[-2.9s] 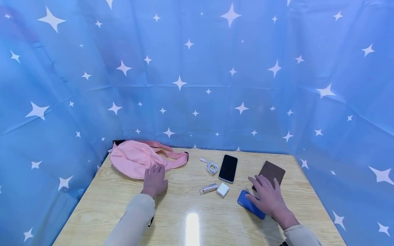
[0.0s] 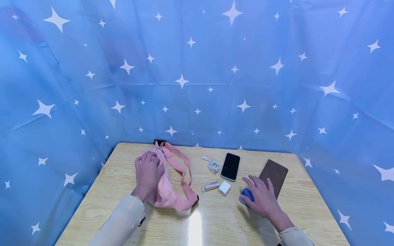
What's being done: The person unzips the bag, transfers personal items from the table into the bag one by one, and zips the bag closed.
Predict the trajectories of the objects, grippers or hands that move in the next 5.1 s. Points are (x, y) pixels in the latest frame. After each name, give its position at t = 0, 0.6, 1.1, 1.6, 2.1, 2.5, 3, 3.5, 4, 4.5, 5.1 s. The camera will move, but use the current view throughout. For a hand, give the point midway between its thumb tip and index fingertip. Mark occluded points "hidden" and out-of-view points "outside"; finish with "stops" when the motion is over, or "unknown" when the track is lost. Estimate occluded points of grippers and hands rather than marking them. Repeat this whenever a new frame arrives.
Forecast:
pink waist bag: (160, 180) (167, 196) (168, 201) (171, 201) (171, 200) (171, 201) (175, 200) (181, 198) stops
left hand: (166, 165) (176, 185) (181, 193) (182, 170) (184, 173) (182, 172) (186, 164) (189, 164) (192, 165) stops
right hand: (247, 187) (244, 187) (239, 186) (237, 187) (238, 189) (236, 189) (229, 185) (212, 170) (201, 165) (199, 167) (199, 169)

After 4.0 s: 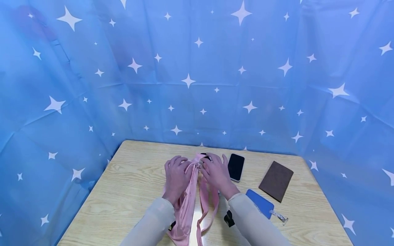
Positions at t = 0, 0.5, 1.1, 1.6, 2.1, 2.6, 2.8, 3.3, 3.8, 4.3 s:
right hand: (206, 165) (203, 166) (204, 168) (201, 171) (201, 171) (202, 173) (203, 174) (204, 177) (204, 180) (206, 187)

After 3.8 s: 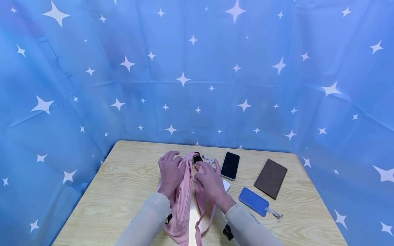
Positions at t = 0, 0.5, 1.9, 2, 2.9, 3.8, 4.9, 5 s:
pink waist bag: (182, 195) (182, 193) (187, 192) (188, 192) (187, 191) (187, 189) stops
left hand: (189, 161) (188, 159) (190, 169) (189, 172) (191, 174) (189, 171) (187, 168) (187, 168)
right hand: (200, 180) (202, 187) (204, 187) (203, 187) (203, 187) (202, 190) (199, 198) (199, 200)

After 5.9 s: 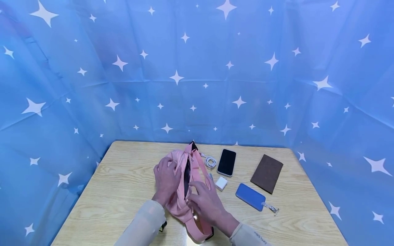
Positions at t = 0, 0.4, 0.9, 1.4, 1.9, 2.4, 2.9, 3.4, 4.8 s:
left hand: (183, 167) (183, 169) (184, 170) (185, 171) (178, 169) (169, 165) (173, 169) stops
right hand: (194, 202) (203, 183) (202, 179) (200, 178) (204, 180) (210, 180) (209, 181) (227, 175) (273, 183)

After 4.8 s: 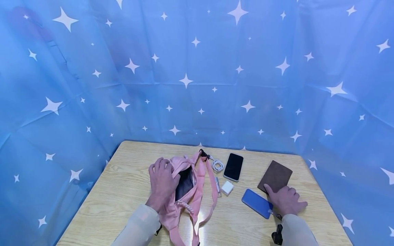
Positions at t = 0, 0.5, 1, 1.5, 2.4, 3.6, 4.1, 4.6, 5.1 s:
brown passport holder: (276, 180) (274, 179) (271, 178) (270, 178) (266, 174) (258, 174) (246, 166) (218, 174) (207, 177)
left hand: (178, 174) (178, 174) (179, 174) (177, 174) (176, 174) (177, 174) (179, 172) (183, 169) (186, 170)
right hand: (281, 190) (279, 189) (280, 186) (278, 190) (280, 177) (272, 177) (263, 173) (237, 176) (224, 179)

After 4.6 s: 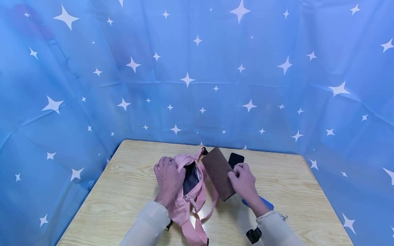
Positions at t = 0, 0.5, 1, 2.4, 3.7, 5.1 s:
pink waist bag: (187, 190) (188, 191) (186, 193) (181, 191) (179, 192) (183, 189)
brown passport holder: (220, 174) (208, 177) (204, 177) (194, 177) (188, 178) (192, 194)
left hand: (184, 168) (187, 170) (190, 176) (188, 177) (184, 173) (195, 174)
right hand: (238, 176) (226, 179) (221, 177) (206, 182) (196, 184) (198, 184)

